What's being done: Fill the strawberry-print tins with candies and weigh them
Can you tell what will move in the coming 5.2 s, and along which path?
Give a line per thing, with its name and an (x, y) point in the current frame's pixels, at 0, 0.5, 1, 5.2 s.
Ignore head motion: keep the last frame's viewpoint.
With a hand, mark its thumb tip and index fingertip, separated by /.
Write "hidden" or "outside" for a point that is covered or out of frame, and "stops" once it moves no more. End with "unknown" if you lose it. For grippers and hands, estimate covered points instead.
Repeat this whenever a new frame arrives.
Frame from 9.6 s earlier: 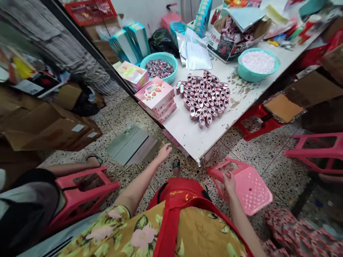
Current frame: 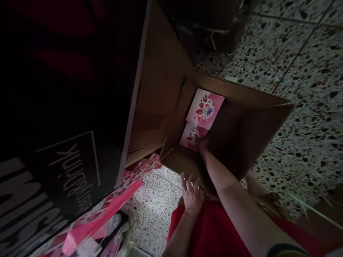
stack of pink strawberry boxes: (199, 139) (192, 135) (192, 135) hidden
left hand: (195, 188)/(198, 178) (193, 186)/(197, 174) (194, 184)/(198, 171) (126, 226)/(132, 219)

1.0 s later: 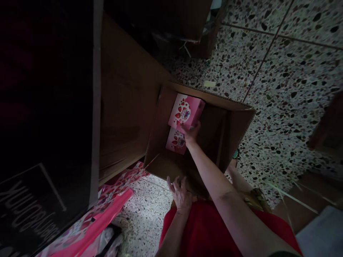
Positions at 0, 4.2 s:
left hand: (182, 190)/(186, 177) (113, 248)/(119, 239)

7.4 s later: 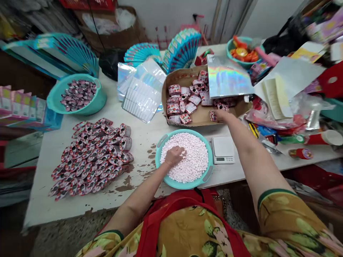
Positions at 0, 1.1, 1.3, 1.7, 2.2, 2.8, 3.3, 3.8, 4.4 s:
strawberry-print tin: (214, 116) (182, 163) (182, 163) (187, 161) (187, 160) (189, 160) (191, 158) (192, 158) (231, 152)
left hand: (184, 152)/(183, 152) (179, 145)/(181, 151) (181, 146)/(180, 150) (186, 143)/(182, 149) (186, 139)/(183, 148) (191, 139)/(187, 147) (189, 139)/(188, 146) (188, 134)/(188, 142) (191, 155)/(190, 147)
right hand: (212, 115)/(212, 112) (179, 168)/(182, 160) (178, 166)/(180, 158) (181, 163)/(183, 155) (181, 162)/(184, 154) (182, 161)/(185, 154) (184, 159)/(187, 152) (185, 158)/(187, 151) (227, 153)/(232, 150)

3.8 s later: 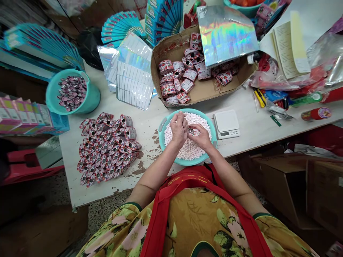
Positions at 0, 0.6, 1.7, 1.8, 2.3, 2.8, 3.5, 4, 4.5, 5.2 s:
strawberry-print tin: (194, 131) (233, 116) stops
strawberry-print tin: hidden hidden (221, 120) (210, 133) (192, 137) (192, 134) (196, 131) (203, 133) (193, 132) (192, 130)
left hand: (181, 108)/(185, 117) (195, 130)/(192, 123) (183, 124)/(183, 128) (184, 122)/(183, 127) (185, 119)/(184, 127) (186, 114)/(186, 122) (189, 110)/(191, 117) (193, 126)/(188, 130) (189, 115)/(189, 126) (186, 111)/(188, 122)
right hand: (188, 134)/(188, 127) (230, 117)/(235, 113) (217, 128)/(219, 113) (207, 139)/(211, 126) (188, 141)/(188, 133) (189, 138)/(190, 132) (191, 135)/(191, 129) (197, 136)/(199, 128) (190, 136)/(188, 131) (188, 134)/(187, 127)

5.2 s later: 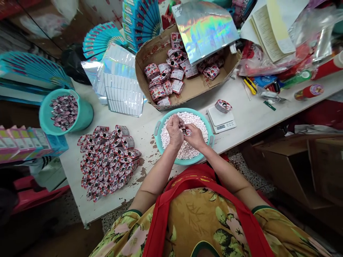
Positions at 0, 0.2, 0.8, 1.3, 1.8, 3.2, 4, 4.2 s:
strawberry-print tin: (223, 106) (223, 106) (225, 106) (204, 115) (187, 136) (213, 105) (226, 115) (226, 115)
strawberry-print tin: (185, 130) (188, 129) (240, 128) (226, 111) (222, 111) (229, 115) (192, 143) (195, 144)
left hand: (174, 113)/(179, 123) (175, 108)/(180, 121) (221, 112)/(224, 110) (201, 119)/(200, 122) (180, 120)/(186, 128) (211, 108)/(206, 107) (191, 136)/(191, 134) (188, 129)/(188, 129)
right hand: (183, 134)/(180, 128) (184, 133)/(182, 126) (233, 130)/(238, 124) (222, 112)/(229, 105) (183, 138)/(189, 137) (227, 117)/(232, 113) (189, 146)/(192, 139) (193, 152)/(196, 142)

